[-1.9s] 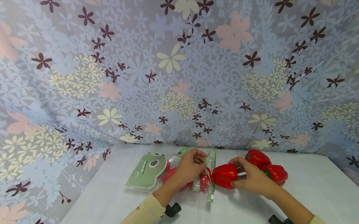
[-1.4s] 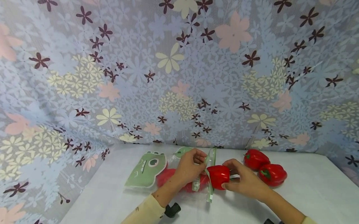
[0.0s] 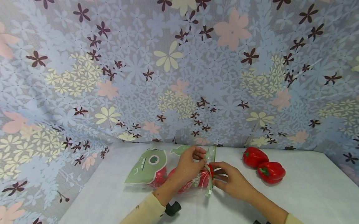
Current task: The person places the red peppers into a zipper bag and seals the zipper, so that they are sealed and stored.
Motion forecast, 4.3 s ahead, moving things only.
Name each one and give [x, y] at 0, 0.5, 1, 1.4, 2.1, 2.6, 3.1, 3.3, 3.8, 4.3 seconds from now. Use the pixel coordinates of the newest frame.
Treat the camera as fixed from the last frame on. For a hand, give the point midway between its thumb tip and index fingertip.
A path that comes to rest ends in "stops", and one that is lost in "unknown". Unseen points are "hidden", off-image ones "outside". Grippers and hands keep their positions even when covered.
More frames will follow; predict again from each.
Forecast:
red bell pepper: [203, 177] [193, 178] stops
red bell pepper: [255, 157] [255, 157] [255, 157] [255, 157] [255, 157] [253, 157] [253, 157] [252, 157] [250, 158] [246, 154]
right hand: [214, 171] [211, 174] [214, 175] [227, 170] [247, 153] [250, 153] [251, 156] [252, 156] [250, 156] [247, 153]

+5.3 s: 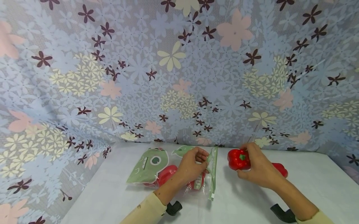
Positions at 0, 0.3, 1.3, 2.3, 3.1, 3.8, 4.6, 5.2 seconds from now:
red bell pepper: [240, 159] [237, 162] [223, 176] [209, 176] [203, 179] [198, 181] stops
right hand: [241, 160] [237, 162] [228, 176] [217, 176] [214, 176] [212, 177] [230, 171] [249, 169]

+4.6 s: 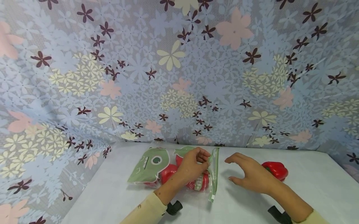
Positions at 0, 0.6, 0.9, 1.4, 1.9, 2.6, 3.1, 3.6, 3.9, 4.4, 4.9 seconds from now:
red bell pepper: [274, 171] [274, 171] [274, 171] [274, 171] [271, 172] [262, 169] [256, 166] [246, 167] [239, 170] [230, 174] [220, 181]
right hand: [231, 170] [249, 169] [257, 173] [268, 172] [269, 173] [259, 172] [253, 167] [245, 166] [242, 169] [234, 171] [225, 178]

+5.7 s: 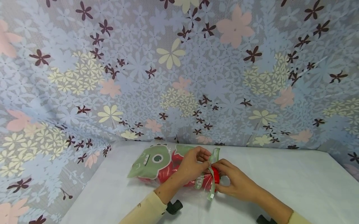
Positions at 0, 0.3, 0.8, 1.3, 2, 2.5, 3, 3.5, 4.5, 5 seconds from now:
red bell pepper: [210, 177] [208, 176] [206, 171] [203, 166] hidden hidden hidden hidden hidden hidden
right hand: [214, 174] [214, 173] [215, 167] [214, 167] [214, 163] [214, 162] [217, 164] [219, 168] [216, 195] [219, 194]

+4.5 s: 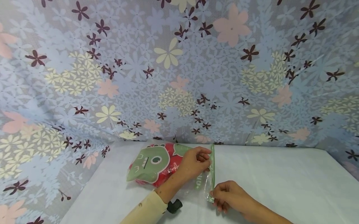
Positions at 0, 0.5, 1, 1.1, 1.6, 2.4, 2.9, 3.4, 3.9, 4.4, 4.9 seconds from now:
clear zipper bag with green monster print: [172, 168] [172, 168] [173, 167] [173, 168] [174, 168] [175, 167] [175, 167] [175, 168] [177, 168] [180, 168] [184, 169]
left hand: [216, 157] [215, 156] [220, 172] [220, 179] [222, 203] [219, 192] [218, 192] [219, 195] [221, 196] [223, 197] [227, 201]
right hand: [215, 194] [217, 193] [219, 191] [219, 190] [219, 188] [219, 187] [219, 191] [221, 186] [221, 176] [221, 165] [224, 157]

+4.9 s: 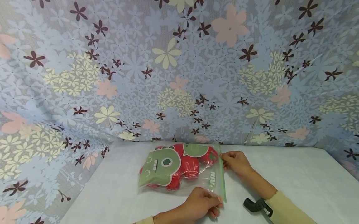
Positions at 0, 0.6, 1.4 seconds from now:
clear zipper bag with green monster print: [183, 169] [191, 171] hidden
red bell pepper: [208, 156] [216, 158] hidden
left hand: [226, 201] [233, 207] unknown
right hand: [223, 156] [231, 147] unknown

